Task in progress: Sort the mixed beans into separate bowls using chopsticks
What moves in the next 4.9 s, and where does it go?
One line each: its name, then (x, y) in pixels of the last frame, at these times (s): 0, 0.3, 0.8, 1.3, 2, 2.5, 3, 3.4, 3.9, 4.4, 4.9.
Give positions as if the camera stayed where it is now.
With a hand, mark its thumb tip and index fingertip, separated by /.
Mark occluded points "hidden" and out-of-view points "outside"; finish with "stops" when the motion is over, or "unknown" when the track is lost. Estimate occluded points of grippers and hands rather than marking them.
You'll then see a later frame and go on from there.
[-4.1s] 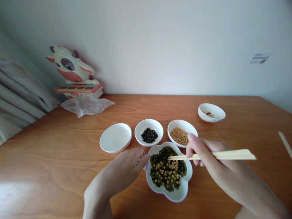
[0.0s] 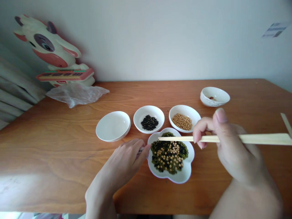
pair of wooden chopsticks: (219, 139) (216, 141) (209, 140) (199, 139) (197, 139) (195, 138) (196, 138) (194, 137) stops
left hand: (148, 147)/(144, 157) (153, 161)/(140, 159) (136, 150)/(139, 151) (148, 161)/(136, 159) (146, 165)/(137, 159) stops
right hand: (215, 116)/(199, 145) (216, 116)/(198, 147) (208, 115)/(192, 148) (191, 117)/(185, 147) (191, 116)/(183, 147) (182, 121)/(184, 147) (189, 118)/(184, 146) (186, 117)/(183, 146) (189, 116)/(183, 147) (186, 118)/(183, 147) (184, 117)/(183, 146)

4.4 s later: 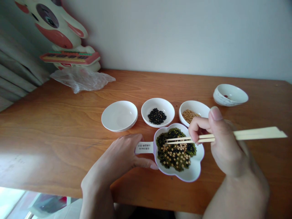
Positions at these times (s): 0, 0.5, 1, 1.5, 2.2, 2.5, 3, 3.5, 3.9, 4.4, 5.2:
right hand: (214, 113)/(200, 146) (211, 111)/(200, 144) (210, 115)/(200, 146) (206, 115)/(201, 146) (207, 115)/(202, 145) (208, 112)/(201, 144) (207, 114)/(200, 144) (215, 113)/(201, 147) (217, 114)/(202, 146) (214, 113)/(202, 146) (210, 115)/(200, 146)

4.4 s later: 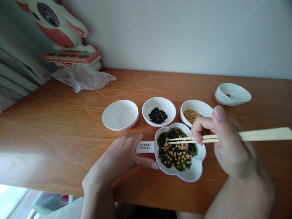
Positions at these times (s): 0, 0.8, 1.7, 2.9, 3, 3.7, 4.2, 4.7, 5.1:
left hand: (154, 158)/(143, 152) (154, 158)/(143, 152) (157, 161)/(143, 152) (160, 163)/(143, 151) stops
right hand: (217, 112)/(205, 146) (214, 114)/(203, 146) (206, 114)/(200, 145) (206, 115)/(201, 144) (206, 115)/(201, 145) (205, 115)/(201, 145) (204, 115)/(201, 146) (206, 114)/(200, 144) (207, 114)/(201, 145)

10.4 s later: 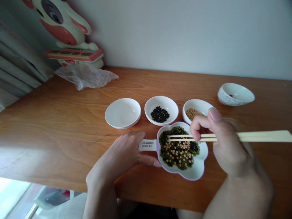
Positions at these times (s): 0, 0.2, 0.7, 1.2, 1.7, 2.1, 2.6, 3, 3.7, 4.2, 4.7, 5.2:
pair of wooden chopsticks: (227, 137) (227, 138) (226, 137) (238, 143) (239, 136) (232, 132) (239, 142) (225, 137) (225, 137) (228, 138) stops
single black bean: hidden hidden hidden (169, 136) (170, 115) hidden hidden hidden hidden hidden hidden hidden
right hand: (211, 114)/(204, 145) (208, 114)/(204, 144) (207, 113)/(204, 143) (231, 112)/(216, 147) (282, 107)/(223, 139) (270, 101)/(217, 133) (249, 111)/(221, 144) (207, 114)/(201, 142) (208, 114)/(201, 143) (211, 112)/(204, 143) stops

